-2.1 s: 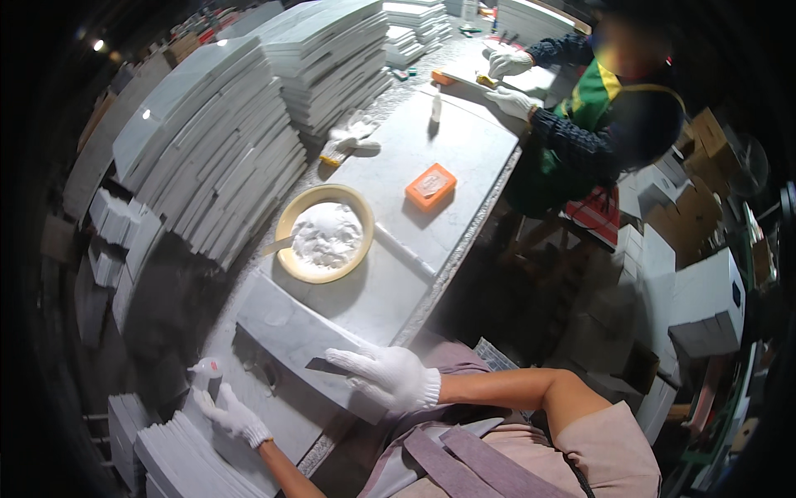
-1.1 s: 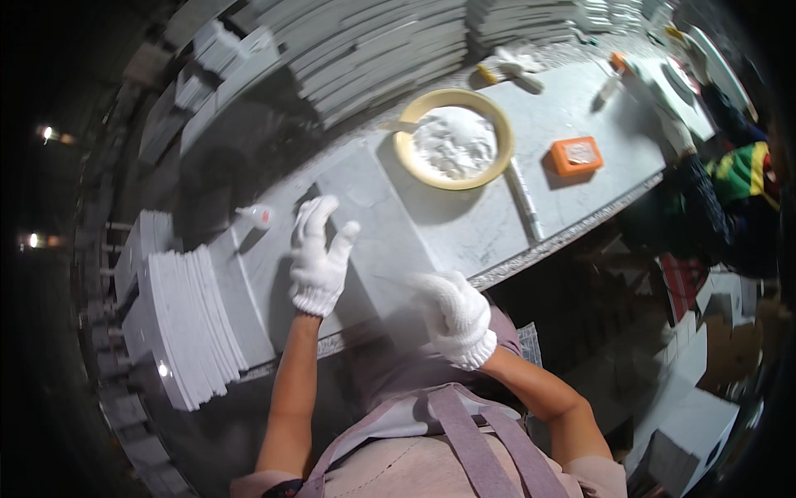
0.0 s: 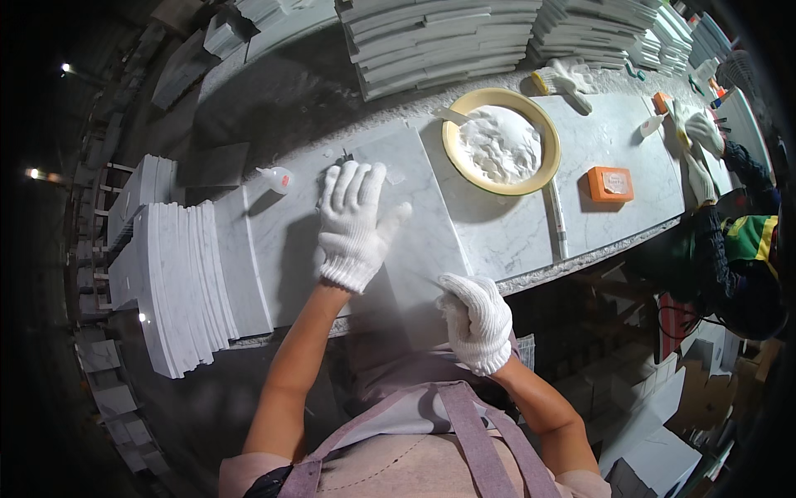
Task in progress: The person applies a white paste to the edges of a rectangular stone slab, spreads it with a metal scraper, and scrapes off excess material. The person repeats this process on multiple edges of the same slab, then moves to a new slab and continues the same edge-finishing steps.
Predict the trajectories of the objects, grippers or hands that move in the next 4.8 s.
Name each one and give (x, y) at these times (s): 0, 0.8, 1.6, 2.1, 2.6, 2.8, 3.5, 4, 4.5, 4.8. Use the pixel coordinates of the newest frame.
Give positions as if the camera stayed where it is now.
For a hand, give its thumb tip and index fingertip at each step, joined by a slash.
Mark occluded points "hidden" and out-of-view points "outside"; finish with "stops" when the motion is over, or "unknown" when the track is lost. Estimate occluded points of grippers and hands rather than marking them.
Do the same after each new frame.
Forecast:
metal scraper blade: (429, 281) (430, 278) (427, 278) (455, 274) (416, 275) (415, 277) (412, 279) (406, 280) (412, 279) (414, 272)
left hand: (404, 210)/(382, 167) (391, 172)/(364, 135) (415, 232)/(411, 186) (405, 192)/(407, 155) (403, 169)/(394, 132) (396, 132)/(390, 114) (362, 100)/(348, 88) (367, 108)/(358, 98) (363, 105)/(353, 96) (356, 123)/(350, 107)
right hand: (455, 298)/(447, 275) (448, 302)/(445, 276) (450, 299)/(446, 277) (454, 302)/(460, 276) (431, 299)/(436, 276) (432, 299)/(438, 276) (427, 302)/(432, 276) (425, 301)/(430, 276) (428, 300)/(436, 275) (432, 295)/(436, 273)

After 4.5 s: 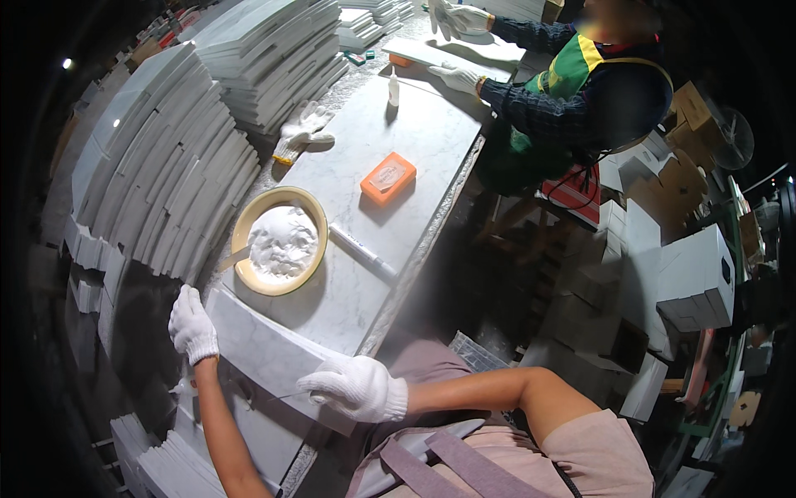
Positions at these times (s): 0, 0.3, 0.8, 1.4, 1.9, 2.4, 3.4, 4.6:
metal scraper blade: (292, 396) (291, 390) (299, 374) (243, 303) (230, 319) (227, 325) (240, 341) (230, 336)
left hand: (193, 291)/(185, 288) (198, 309)/(187, 300) (311, 394)/(287, 367) (310, 400)/(299, 374) (310, 398)/(300, 373) stops
right hand: (320, 398)/(301, 382) (321, 393)/(303, 380) (322, 377)/(305, 366) (273, 306)/(255, 293) (256, 311)/(240, 307) (249, 318)/(242, 314) (269, 321)/(244, 325) (253, 314)/(230, 325)

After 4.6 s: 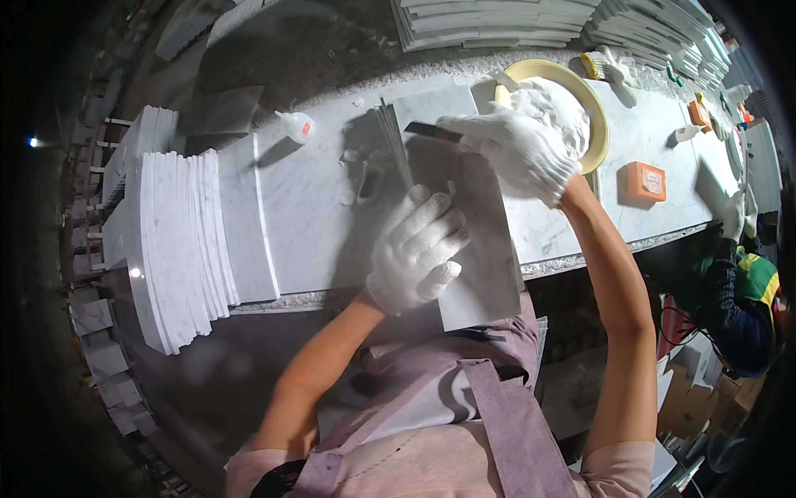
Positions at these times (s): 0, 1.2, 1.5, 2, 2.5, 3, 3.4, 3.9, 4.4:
metal scraper blade: (429, 131) (451, 253) (483, 257) (503, 247) (502, 241) (494, 248) (485, 247) stops
small gray sanding pad: (368, 182) (368, 182) (368, 182) (368, 182) (350, 161) (456, 148) (423, 108) (429, 115) (433, 114)
left hand: (454, 260)/(462, 232) (444, 64)/(426, 61) (493, 191)/(505, 143) (372, 222)/(359, 191) (322, 178)/(338, 164) (425, 153)/(441, 146) (405, 126)/(420, 122) (410, 121)/(413, 123) (425, 132)/(432, 128)
right hand: (480, 139)/(445, 122) (465, 289)/(473, 238) (485, 290)/(501, 245) (498, 292)/(516, 240) (499, 291)/(515, 237) (494, 291)/(508, 243) (493, 285)/(505, 243) stops

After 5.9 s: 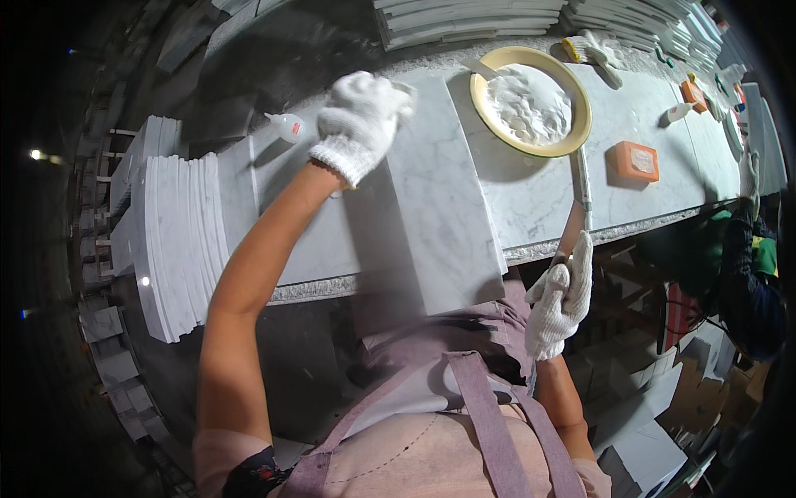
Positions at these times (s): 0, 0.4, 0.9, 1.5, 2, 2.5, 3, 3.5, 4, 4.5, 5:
metal scraper blade: (572, 227) (585, 223) (570, 256) (484, 272) (455, 303) (520, 264) (488, 266) (490, 257) (499, 259) (498, 258) (534, 247)
rectangular marble slab: (442, 190) (442, 190) (442, 190) (442, 190) (426, 195) (392, 202) (262, 234) (256, 222) (241, 216) stops
small gray sanding pad: (403, 96) (411, 125) (349, 177) stops
left hand: (389, 112)/(394, 112) (397, 134)/(397, 136) (352, 182)/(354, 176) (411, 242)/(394, 222) (425, 250)/(410, 258) (366, 276)/(368, 252) (253, 269)/(260, 265) (256, 255)/(248, 258) (297, 228)/(272, 209) (270, 220)/(264, 199) (409, 253)/(412, 217)
right hand: (551, 275)/(572, 239) (576, 262)/(594, 233) (561, 278)/(550, 268) (507, 289)/(499, 272) (477, 309)/(470, 295) (522, 284)/(514, 268) (497, 280)/(488, 269) (495, 275)/(488, 264) (504, 274)/(494, 259) (502, 278)/(493, 263) (532, 274)/(518, 259)

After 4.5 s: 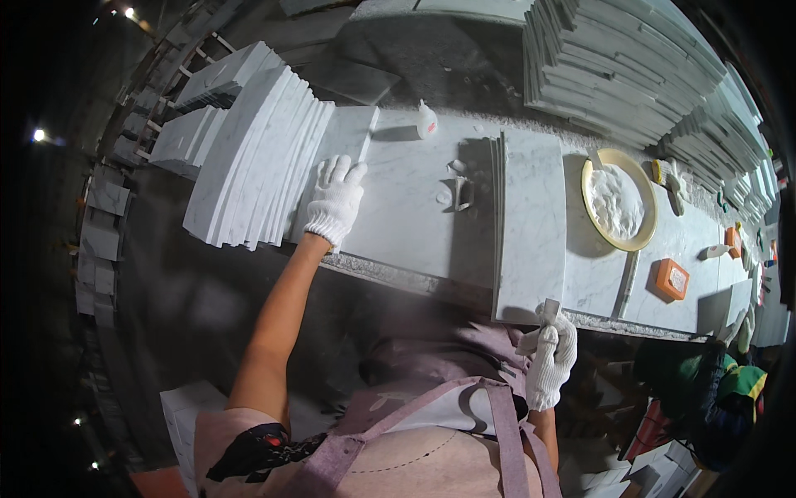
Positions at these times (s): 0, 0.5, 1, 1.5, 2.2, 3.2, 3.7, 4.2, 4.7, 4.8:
metal scraper blade: (550, 311) (586, 310) (623, 320) (643, 325) (625, 321) (618, 306) (608, 301) (602, 291) stops
left hand: (356, 191)/(360, 170) (486, 276)/(505, 248) (545, 141)/(538, 107) (520, 354)/(550, 315) (561, 178)/(561, 133) (498, 307)/(510, 297) (509, 264)/(519, 240) (530, 282)/(546, 252) (522, 304)/(537, 273) (516, 317)/(530, 286)
right hand: (549, 328)/(542, 314) (579, 329)/(568, 316) (608, 340)/(606, 327) (627, 344)/(623, 329) (613, 338)/(609, 325) (603, 326)/(598, 316) (599, 320)/(594, 311) (596, 312)/(587, 305) stops

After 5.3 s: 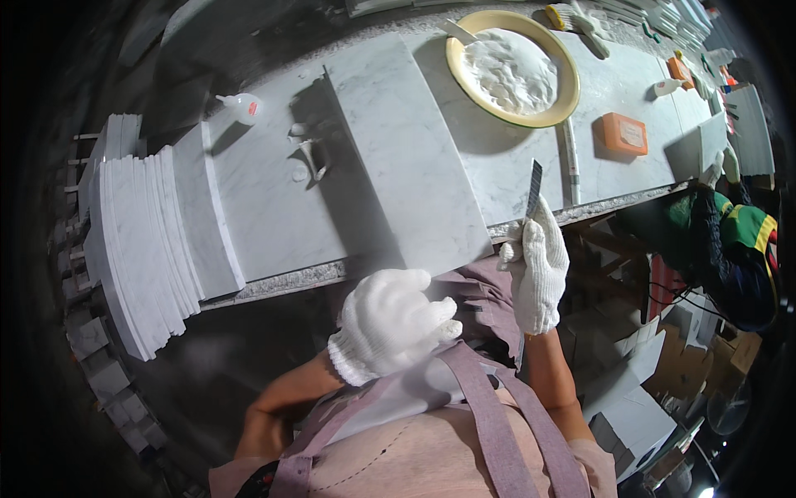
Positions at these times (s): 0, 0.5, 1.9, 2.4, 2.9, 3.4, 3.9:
metal scraper blade: (535, 187) (514, 214) (423, 277) (436, 233) (359, 220) (426, 218) (437, 238)
flat paste spatula: (458, 32) (458, 32) (458, 32) (458, 32) (458, 32) (458, 32) (491, 49)
left hand: (449, 329)/(448, 307) (467, 282)/(472, 248) (439, 308)/(440, 296) (439, 309)/(420, 258) (386, 255)/(392, 235) (405, 273)/(399, 245) (412, 283)/(416, 267)
right hand: (532, 222)/(530, 197) (510, 263)/(519, 216) (469, 281)/(476, 242) (481, 265)/(489, 229) (492, 253)/(494, 253) (476, 69)/(493, 43) (532, 33)/(527, 24)

